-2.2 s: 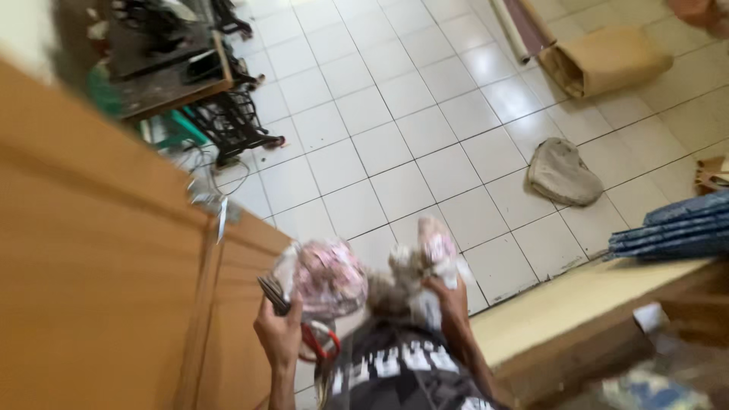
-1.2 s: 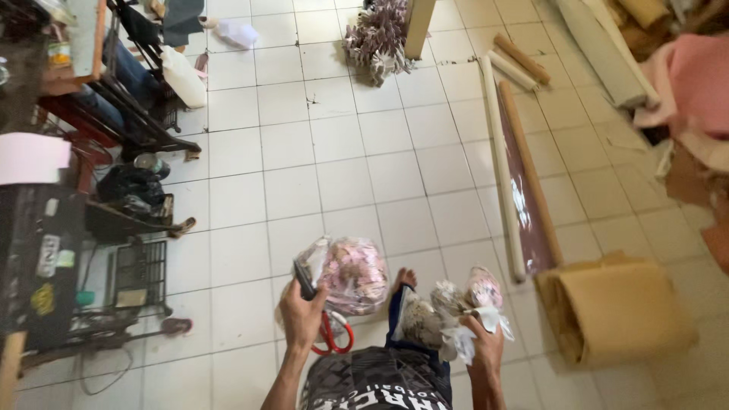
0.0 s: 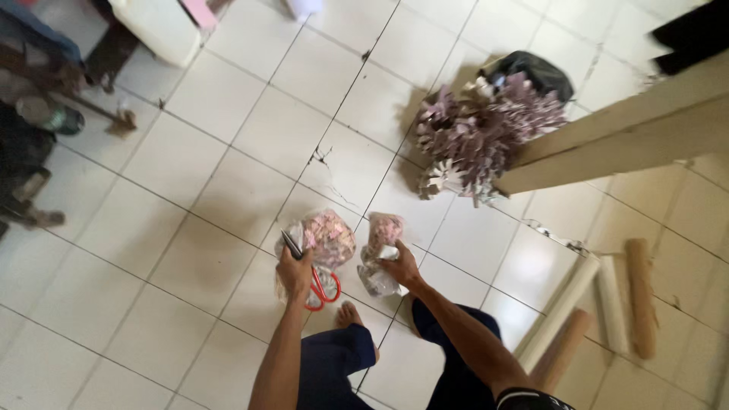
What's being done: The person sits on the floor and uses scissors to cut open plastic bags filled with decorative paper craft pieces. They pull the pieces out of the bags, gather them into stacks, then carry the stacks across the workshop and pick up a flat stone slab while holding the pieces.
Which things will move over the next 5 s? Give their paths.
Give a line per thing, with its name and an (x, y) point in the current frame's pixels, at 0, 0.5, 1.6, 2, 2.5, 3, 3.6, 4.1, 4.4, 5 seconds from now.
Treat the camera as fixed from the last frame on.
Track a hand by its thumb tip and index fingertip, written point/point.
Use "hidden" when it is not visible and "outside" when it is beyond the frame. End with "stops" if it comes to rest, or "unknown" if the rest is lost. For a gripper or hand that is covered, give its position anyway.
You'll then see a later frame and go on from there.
red-handled scissors: (310, 273) (324, 254) (352, 281) (335, 271) (316, 273) (331, 271) (344, 283) (353, 295) (324, 309) (321, 320)
round bag of white strips: (310, 285) (316, 268) (315, 261) stops
oblong bag of pink flower cutouts: (385, 230) (359, 218) stops
small bag of white cutouts: (374, 257) (371, 241) stops
long bag of white flower cutouts: (382, 280) (375, 261) stops
small bundle of white cutouts: (388, 253) (400, 177) (386, 114) stops
stack of white fringed cutouts: (442, 179) (442, 179) (414, 209) (408, 215) stops
stack of white fringed cutouts: hidden hidden (462, 175) (462, 175) (462, 175) (463, 175) (467, 207) (441, 231) (434, 237) (434, 237)
left hand: (309, 248)/(296, 248) (312, 244)/(301, 240) (329, 265)/(321, 258) (308, 273)/(301, 262) (293, 286)/(288, 271) (304, 283)/(297, 274) (315, 279)/(308, 274) (344, 277)/(334, 275) (317, 297)/(304, 296) (335, 299)/(333, 296)
right hand: (380, 261)/(387, 245) (393, 177)/(401, 156) (414, 211)/(398, 207) (445, 172)/(452, 159) (462, 167)/(474, 147) (460, 165)/(456, 152) (470, 222)/(468, 215) (437, 244)/(436, 235) (421, 232)/(401, 218) (437, 183)/(442, 183)

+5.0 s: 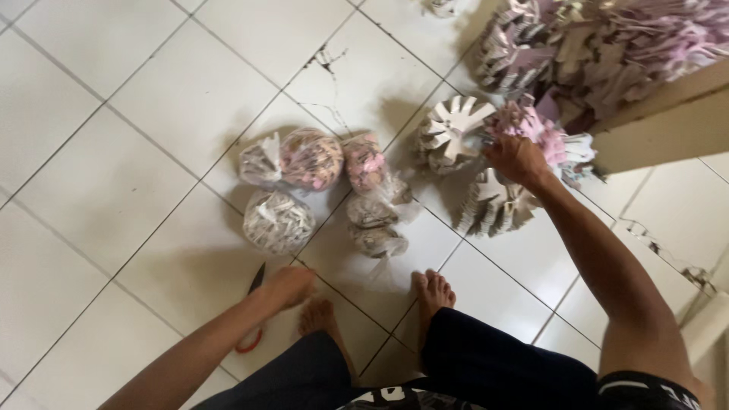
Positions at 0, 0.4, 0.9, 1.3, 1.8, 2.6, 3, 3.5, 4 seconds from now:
round bag of pink and peach cutouts: (310, 158) (310, 158) (280, 126) (277, 113) stops
round bag of white strips: (278, 222) (278, 222) (278, 222) (278, 222) (278, 222) (272, 216) (251, 205) stops
oblong bag of pink flower cutouts: (364, 162) (364, 162) (343, 81) (353, 75) stops
small bag of white cutouts: (377, 206) (377, 206) (360, 121) stops
long bag of white flower cutouts: (379, 240) (376, 235) (319, 144) (318, 150) stops
stack of white fringed cutouts: (453, 133) (453, 133) (453, 133) (451, 131) (444, 188) (442, 193) stops
stack of white fringed cutouts: (499, 203) (499, 203) (485, 205) (486, 217) stops
left hand: (308, 292)/(306, 286) (370, 269)/(378, 260) (329, 190)/(337, 173) (342, 248)/(346, 246) (319, 253)/(321, 249) (321, 232)/(326, 220) (290, 221)/(291, 209) (331, 235)/(332, 231) (377, 208)/(380, 185)
right hand: (485, 153)/(491, 157) (487, 149)/(491, 143) (448, 232)/(461, 186) (432, 160)/(452, 115) (428, 232)/(441, 182) (421, 277)/(404, 252) (417, 277)/(401, 252) (409, 276)/(401, 256) (411, 285)/(402, 264)

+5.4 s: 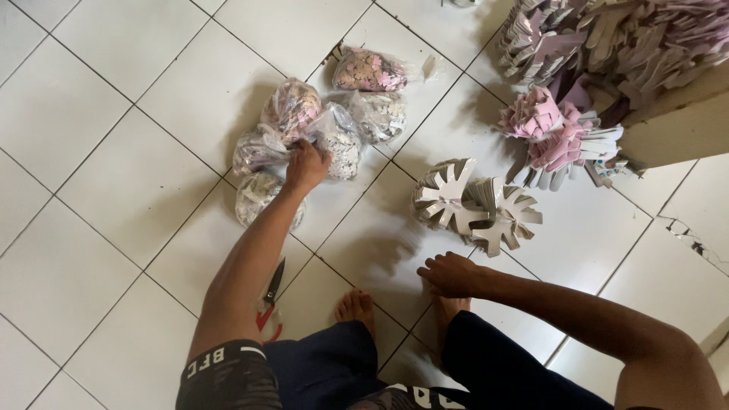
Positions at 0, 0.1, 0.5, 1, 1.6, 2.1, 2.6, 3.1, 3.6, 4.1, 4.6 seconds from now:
long bag of white flower cutouts: (337, 146) (339, 145) (356, 183) (376, 233) (381, 208) (383, 188) (402, 153) (459, 130) (438, 138) (430, 151) (439, 168)
left hand: (330, 155)/(305, 145) (336, 158)/(314, 143) (353, 200)/(342, 185) (363, 233)/(364, 214) (336, 166)/(360, 178) (326, 144)/(349, 154) (357, 138)/(377, 142) (427, 154)/(417, 140) (424, 160)/(404, 144) (420, 173)/(396, 142) (434, 185)/(421, 160)
right hand: (435, 296)/(426, 274) (433, 296)/(425, 275) (405, 275)/(400, 237) (383, 247)/(377, 216) (392, 223)/(389, 203) (401, 186)/(390, 175) (431, 161)/(427, 133) (493, 123)/(468, 120) (466, 140)/(443, 133) (471, 132)/(444, 127) (479, 141)/(447, 138)

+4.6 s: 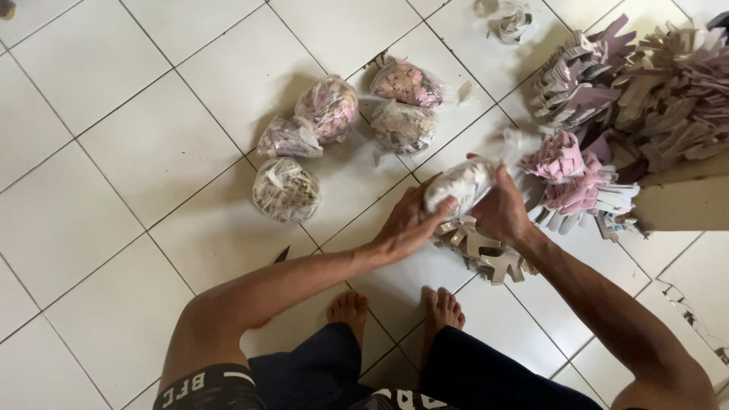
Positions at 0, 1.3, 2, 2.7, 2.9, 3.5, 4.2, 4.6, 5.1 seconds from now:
small bag of purple flower cutouts: (288, 138) (288, 138) (292, 146) (276, 150) stops
round bag of white strips: (286, 190) (294, 191) (239, 183) (239, 183) (243, 184) (263, 196) (252, 192) stops
long bag of white flower cutouts: (461, 187) (423, 256) (418, 268) (412, 265) (417, 267) (417, 266) (424, 221) (438, 221) (383, 206)
left hand: (448, 204)/(438, 178) (314, 208)/(307, 169) (295, 170)/(299, 147) (239, 138)/(240, 135) (233, 158)/(195, 154) (266, 175)/(239, 165) (426, 195)/(433, 202) (451, 195)/(453, 190) (409, 178)/(412, 194)
right hand: (499, 171)/(467, 162) (418, 243)/(412, 229) (411, 262)/(420, 225) (404, 265)/(416, 226) (409, 268)/(418, 228) (411, 268)/(418, 226) (438, 232)/(456, 184) (466, 232)/(483, 197) (538, 259)/(525, 253)

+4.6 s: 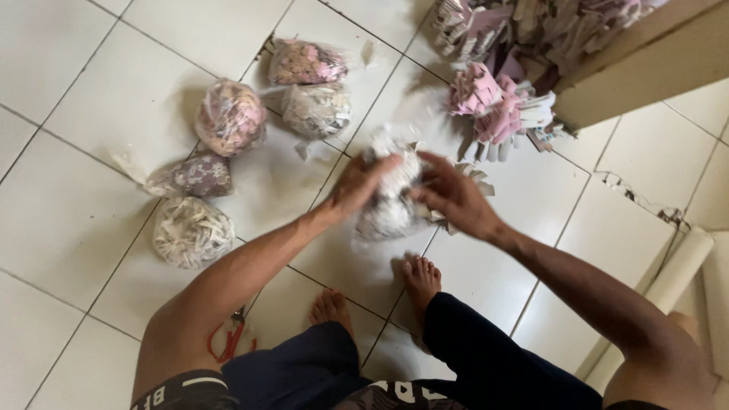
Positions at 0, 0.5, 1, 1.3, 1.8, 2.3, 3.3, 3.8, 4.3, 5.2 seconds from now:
long bag of white flower cutouts: (391, 191) (336, 194) (298, 238) (304, 256) (291, 239) (318, 230) (321, 222) (456, 203) hidden hidden
stack of white fringed cutouts: (411, 176) (411, 176) (368, 211) (360, 216) (362, 213) (358, 198) (378, 138) hidden hidden hidden
stack of white fringed cutouts: (467, 188) (467, 188) (416, 212) (405, 196) (403, 192) (396, 179) (425, 123) hidden hidden hidden
left hand: (393, 162)/(395, 155) (350, 157)/(359, 171) (319, 198)/(326, 210) (312, 207)/(325, 217) (290, 199)/(306, 202) (334, 191)/(321, 186) (336, 185)/(334, 176) (421, 184)/(427, 141) unknown
right hand: (420, 193)/(424, 153) (494, 191)/(482, 188) (420, 229)/(423, 199) (391, 199)/(407, 172) (394, 190)/(404, 167) (389, 178)/(399, 163) (408, 173)/(423, 155) (647, 129)/(595, 151) outside unknown

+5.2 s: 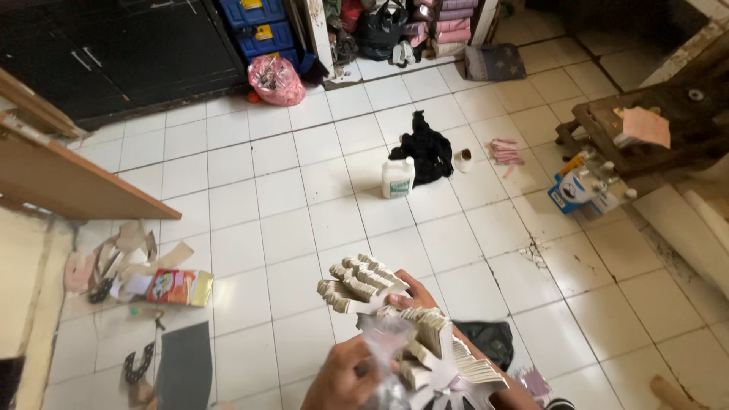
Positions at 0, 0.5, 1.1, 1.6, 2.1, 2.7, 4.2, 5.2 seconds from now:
long bag of white flower cutouts: (388, 367) (261, 160) (337, 48) outside outside outside outside outside
stack of white fringed cutouts: (450, 370) (385, 210) (369, 111) (392, 33) (401, 24) outside outside outside
stack of white fringed cutouts: (362, 287) (339, 157) (327, 89) (366, 10) outside outside outside outside
left hand: (388, 364)/(394, 354) (266, 156)/(267, 158) (335, 51)/(337, 49) outside outside outside outside outside
right hand: (390, 297)/(388, 289) (359, 164)/(363, 162) (340, 77)/(353, 73) (378, 3)/(384, 12) outside/(408, 5) outside outside outside

